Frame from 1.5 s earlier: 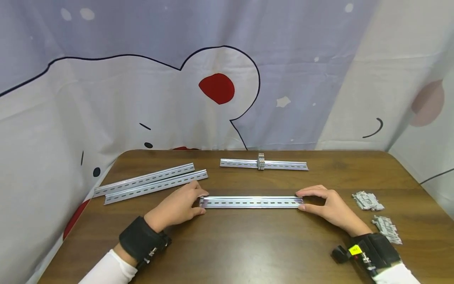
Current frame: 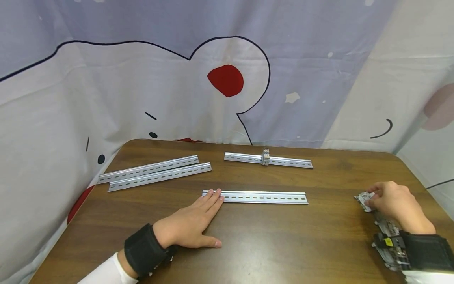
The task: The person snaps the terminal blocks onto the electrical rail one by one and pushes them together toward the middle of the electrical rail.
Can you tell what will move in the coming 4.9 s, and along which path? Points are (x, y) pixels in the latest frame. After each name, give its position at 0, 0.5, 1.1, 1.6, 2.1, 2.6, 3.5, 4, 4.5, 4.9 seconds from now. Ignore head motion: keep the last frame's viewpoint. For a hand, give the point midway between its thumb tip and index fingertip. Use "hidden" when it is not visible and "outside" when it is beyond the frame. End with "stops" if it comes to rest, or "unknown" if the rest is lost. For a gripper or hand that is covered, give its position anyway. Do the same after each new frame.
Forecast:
gray terminal block: (365, 200) (359, 197) (320, 197) (307, 197) (304, 197) (304, 197) (304, 196) (293, 195) (278, 194) (268, 194)
right hand: (362, 196) (352, 192) (316, 189) (303, 190) (302, 188) (300, 188) (304, 196) (292, 196) (278, 196) (267, 196)

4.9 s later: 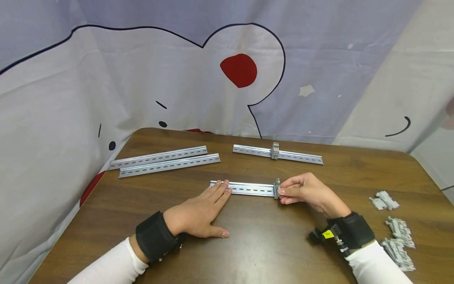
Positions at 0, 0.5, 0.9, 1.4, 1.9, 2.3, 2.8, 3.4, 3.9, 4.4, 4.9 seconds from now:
gray terminal block: (277, 189) (259, 188) stops
gray terminal block: (387, 200) (387, 200) (387, 200) (387, 200) (387, 200) (387, 200) (387, 200) (387, 197) (380, 183) (358, 172) (349, 178)
right hand: (275, 190) (257, 190) (256, 190) (257, 189) (274, 185) (310, 171) (371, 174) (380, 194) (374, 174) (349, 163) (336, 170)

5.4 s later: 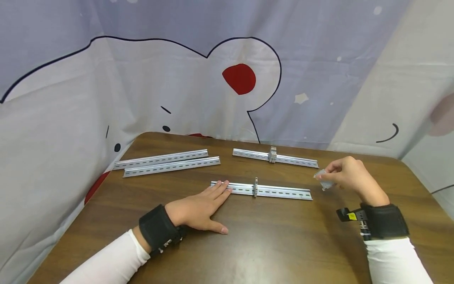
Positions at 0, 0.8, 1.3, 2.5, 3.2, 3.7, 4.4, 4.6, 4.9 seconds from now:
gray terminal block: (323, 179) (310, 192) (308, 193) (306, 192) (306, 190) (305, 190) (286, 188) (279, 188) (270, 186)
right hand: (316, 179) (307, 192) (307, 190) (303, 187) (305, 190) (303, 190) (284, 189) (277, 188) (267, 186)

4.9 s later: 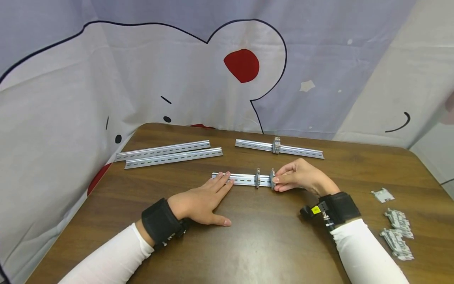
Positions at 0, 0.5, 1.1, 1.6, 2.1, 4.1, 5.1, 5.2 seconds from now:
gray terminal block: (273, 179) (263, 178) stops
gray terminal block: (383, 195) (383, 195) (383, 195) (383, 195) (383, 195) hidden (354, 181) (349, 181)
right hand: (271, 179) (261, 179) (256, 179) (257, 179) (264, 179) unknown

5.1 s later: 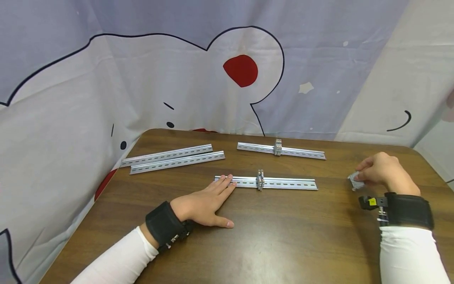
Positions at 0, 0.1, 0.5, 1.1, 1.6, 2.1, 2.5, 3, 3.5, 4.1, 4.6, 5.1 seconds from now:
gray terminal block: (356, 181) (351, 181) (330, 182) (316, 183) (313, 184) (313, 184) (312, 184) (311, 181) (309, 182) (305, 182) (297, 182) (285, 181)
right hand: (350, 176) (346, 176) (324, 177) (312, 176) (315, 174) (312, 174) (306, 176) (309, 178) (308, 179) (304, 180) (295, 180) (282, 179)

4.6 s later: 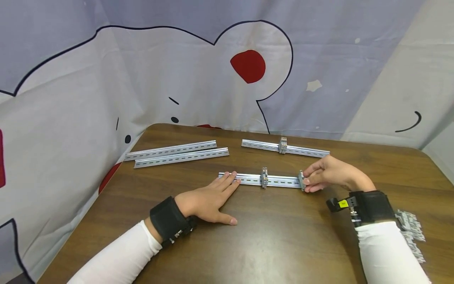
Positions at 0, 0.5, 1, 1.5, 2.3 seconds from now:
gray terminal block: (302, 181) (289, 179) (272, 178) (268, 178) (268, 179)
right hand: (300, 179) (287, 178) (271, 177) (266, 178) (310, 181)

